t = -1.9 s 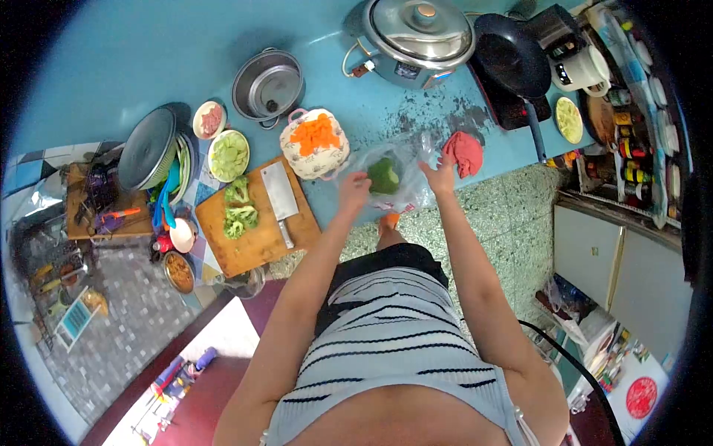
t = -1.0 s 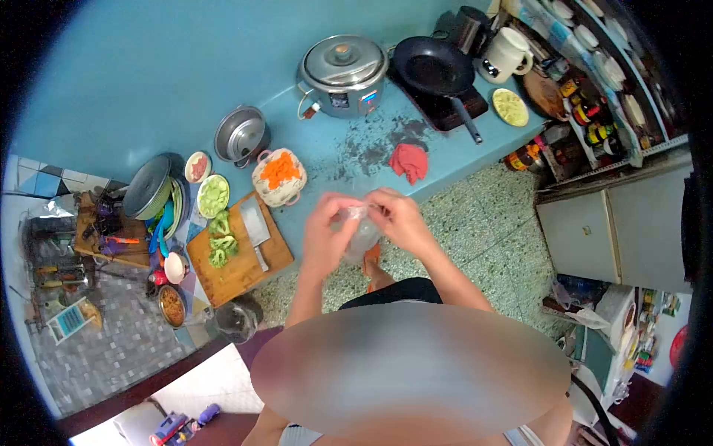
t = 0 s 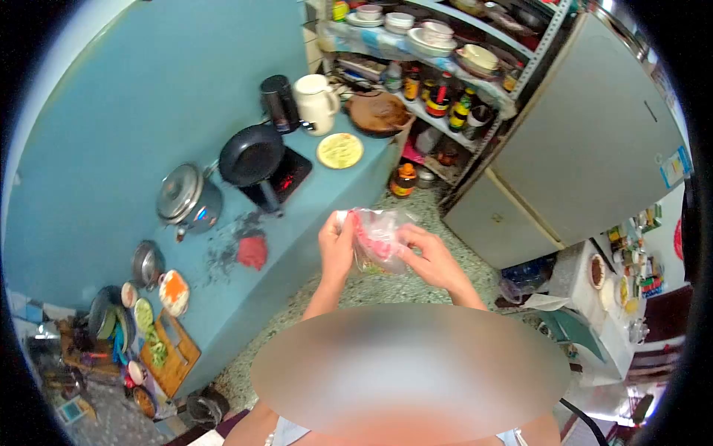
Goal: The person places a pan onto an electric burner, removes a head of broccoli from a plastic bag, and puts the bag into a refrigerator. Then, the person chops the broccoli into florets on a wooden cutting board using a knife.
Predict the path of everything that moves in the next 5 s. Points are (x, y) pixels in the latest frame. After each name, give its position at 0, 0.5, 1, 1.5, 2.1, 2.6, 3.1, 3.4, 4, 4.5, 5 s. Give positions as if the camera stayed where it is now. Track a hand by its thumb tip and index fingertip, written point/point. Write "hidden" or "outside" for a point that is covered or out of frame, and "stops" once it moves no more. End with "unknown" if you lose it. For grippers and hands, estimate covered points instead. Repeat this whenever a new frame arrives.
clear plastic bag with broccoli: (379, 239) (445, 164) (459, 116) (458, 106) (485, 107) (550, 102) (566, 138) (575, 144) hidden hidden hidden
grey upper refrigerator door: (590, 139) (590, 139) (588, 154) (590, 156) (597, 140) (612, 184) (616, 198) (619, 207) (606, 195) (558, 105) (519, 80)
left hand: (353, 216)/(358, 218) (452, 153)/(454, 149) (456, 110)/(455, 111) (459, 100)/(461, 100) (473, 93)/(478, 96) (542, 92)/(546, 94) (558, 127)/(563, 127) (570, 130)/(572, 133) (562, 129)/(565, 138) (458, 117)/(460, 123) (423, 125)/(426, 131)
right hand: (395, 258)/(394, 238) (455, 156)/(454, 148) (521, 91)/(524, 86) (540, 97)/(545, 93) (535, 109)/(541, 111) (546, 149)/(548, 152) (548, 169)/(553, 168) (546, 177)/(554, 178) (540, 184)/(546, 176) (540, 101)/(543, 103) (425, 91)/(424, 84)

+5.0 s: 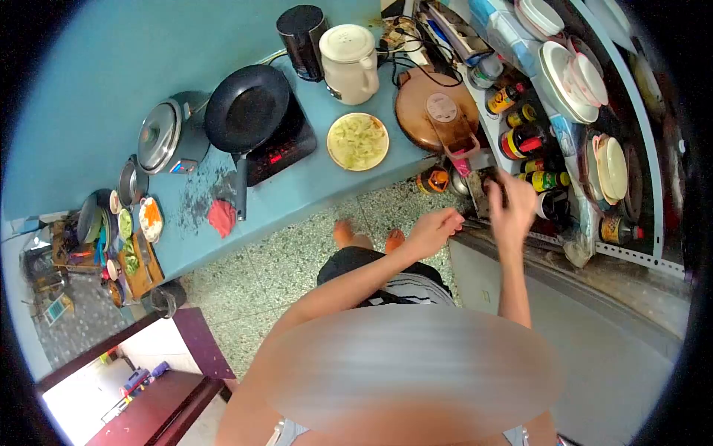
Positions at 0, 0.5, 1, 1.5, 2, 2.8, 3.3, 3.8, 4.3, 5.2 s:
left hand: (458, 219)/(458, 222) (331, 204)/(341, 210) (312, 196)/(322, 200) (321, 189)/(330, 192) (318, 187)/(324, 187) (305, 183)/(312, 183) (237, 220)/(243, 220) (188, 262)/(192, 258) (167, 259)/(171, 255) (130, 295)/(133, 294)
right hand: (496, 185)/(503, 172) (362, 74)/(362, 55) (361, 62)/(359, 48) (339, 75)/(333, 57) (321, 143)/(326, 143) (305, 155)/(311, 156) (232, 197)/(236, 196) (180, 262)/(183, 257) (168, 250)/(172, 247) (139, 289)/(139, 278)

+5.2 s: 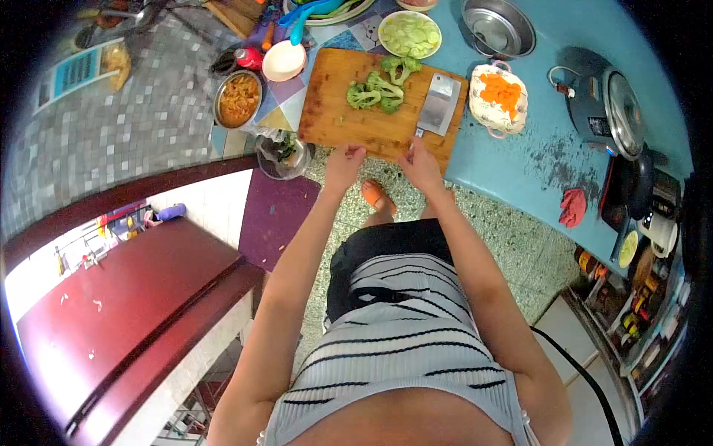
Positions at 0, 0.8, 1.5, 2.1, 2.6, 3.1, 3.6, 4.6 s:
steel cleaver: (437, 109) (437, 109) (436, 114) (343, 109) (359, 115) (421, 113) (386, 123) (354, 121)
small broccoli piece: (359, 96) (361, 92) (340, 111) (337, 100) (341, 91) (333, 94) (333, 94) (355, 105)
long-stemmed broccoli piece: (385, 94) (385, 94) (385, 94) (385, 94) (385, 94) (385, 94) (374, 84) (318, 69)
left hand: (364, 150)/(361, 149) (360, 108)/(352, 95) (335, 119)/(331, 105) (336, 120)/(334, 102) (347, 113)/(343, 97) (362, 94)/(360, 83) (366, 79)/(355, 68) (312, 71)/(302, 69)
right hand: (399, 159)/(409, 141) (429, 141)/(454, 130) (417, 138)/(431, 136) (358, 141)/(362, 133) (368, 137)/(374, 126) (414, 139)/(419, 139) (405, 153)/(408, 143) (357, 140)/(363, 147)

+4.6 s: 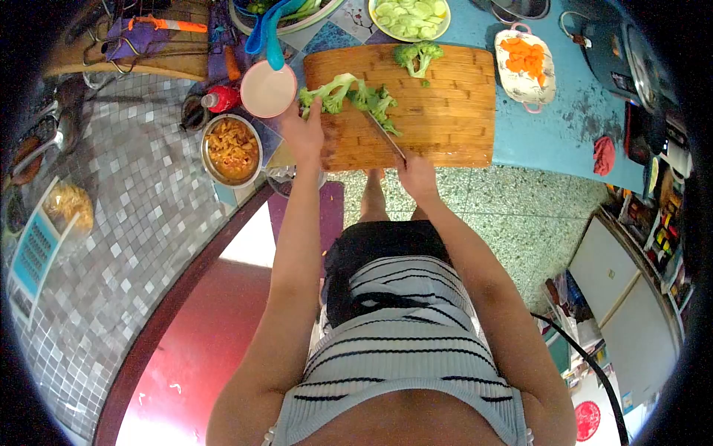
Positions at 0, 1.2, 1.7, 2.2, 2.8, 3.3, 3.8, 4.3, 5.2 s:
steel cleaver: (382, 134) (383, 103) (375, 114) (368, 104) (416, 99) (385, 105) (366, 114) (456, 114) (398, 112)
small broccoli piece: (384, 122) (403, 114) (403, 114) (403, 114) (403, 114) (403, 114) (403, 114) (403, 114) hidden
long-stemmed broccoli piece: (328, 95) (364, 127) (362, 120) (364, 122) (350, 125) (350, 125) (350, 125) (350, 125) hidden
bushy broccoli piece: (418, 57) (418, 57) (418, 57) (418, 57) (418, 57) (418, 57) (418, 57) (428, 57) (346, 110)
left hand: (319, 98)/(302, 96) (361, 135)/(339, 139) (354, 123)/(340, 125) (358, 126)/(342, 119) (381, 109)/(379, 98) (329, 151)/(326, 146) (297, 172)/(292, 173) (416, 58)/(416, 39) (352, 122)/(319, 103)
right hand: (396, 158)/(402, 160) (391, 142)/(397, 135) (395, 150)/(399, 143) (389, 137)/(395, 132) (422, 141)/(426, 137) (397, 142)/(404, 140) (384, 148)/(393, 146) (446, 153)/(451, 150) (414, 151)/(419, 154)

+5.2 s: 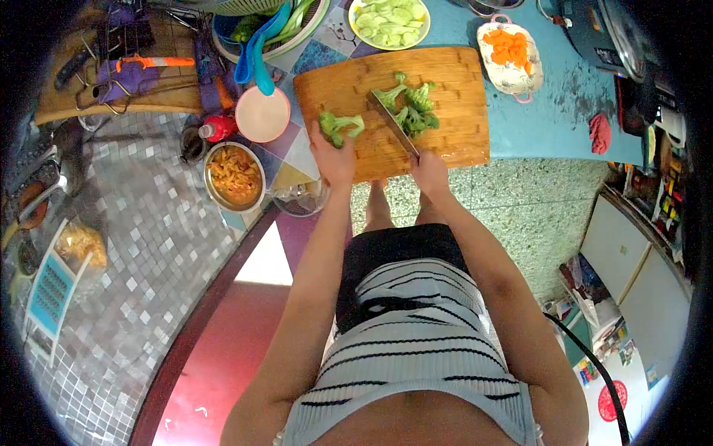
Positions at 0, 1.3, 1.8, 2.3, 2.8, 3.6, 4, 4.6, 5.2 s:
steel cleaver: (391, 122) (395, 111) (392, 117) (412, 123) (459, 119) (449, 112) (449, 100) (436, 96) (441, 92)
light green broccoli floret: (420, 97) (420, 97) (420, 97) (420, 97) (420, 97) (432, 95) (438, 95) stops
left hand: (347, 137)/(313, 122) (368, 125)/(366, 110) (331, 153)/(324, 148) (302, 187)/(291, 183) (429, 112)/(422, 86) (434, 110)/(423, 94) (431, 109)/(429, 98) (429, 113)/(426, 105) (428, 117)/(429, 107)
right hand: (412, 158)/(417, 160) (409, 152)/(410, 146) (405, 156)/(408, 149) (418, 160)/(423, 157) (452, 154)/(457, 153) (447, 151)/(450, 147) (459, 139)/(462, 138) (452, 134)/(456, 138) (453, 131)/(457, 130)

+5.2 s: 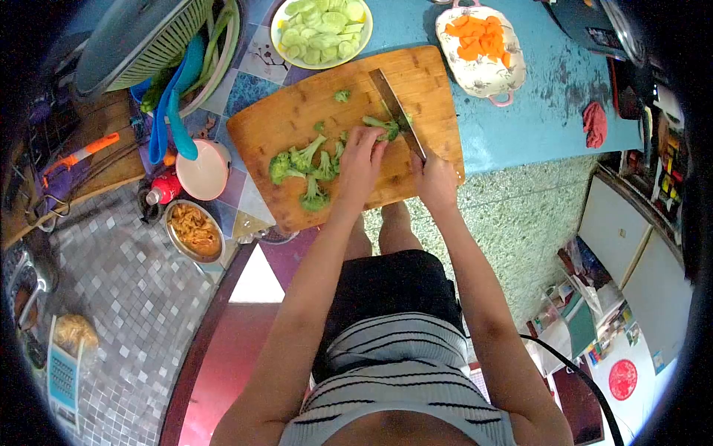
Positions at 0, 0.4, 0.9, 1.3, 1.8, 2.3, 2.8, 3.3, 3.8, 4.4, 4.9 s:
steel cleaver: (396, 109) (388, 122) (382, 118) (399, 103) (377, 130) (389, 129) (387, 134) (374, 119) (379, 140) stops
light green broccoli floret: (384, 126) (387, 120) (382, 115) (375, 126) (355, 137) stops
dark green broccoli floret: (339, 154) (339, 154) (339, 154) (339, 154) (356, 159) (377, 158) (379, 151) (377, 146) (377, 149) (386, 135) (386, 135)
left hand: (381, 146)/(381, 133) (381, 141)/(383, 131) (379, 139)/(382, 129) (379, 148)/(375, 136) (351, 174)/(342, 157) (379, 153)/(372, 141) (380, 150)/(375, 139) (377, 150)/(368, 140) (377, 167)/(371, 157) (355, 169)/(346, 154) (354, 167)/(347, 150)
right hand: (414, 157)/(420, 153) (417, 167)/(423, 169) (409, 158)/(417, 160) (415, 151)/(421, 149) (403, 171)/(410, 167) (413, 174)/(415, 169) (416, 177)/(420, 174) (406, 160)/(410, 153) (407, 174)/(412, 170) (393, 183)/(397, 180) (394, 178)/(402, 176)

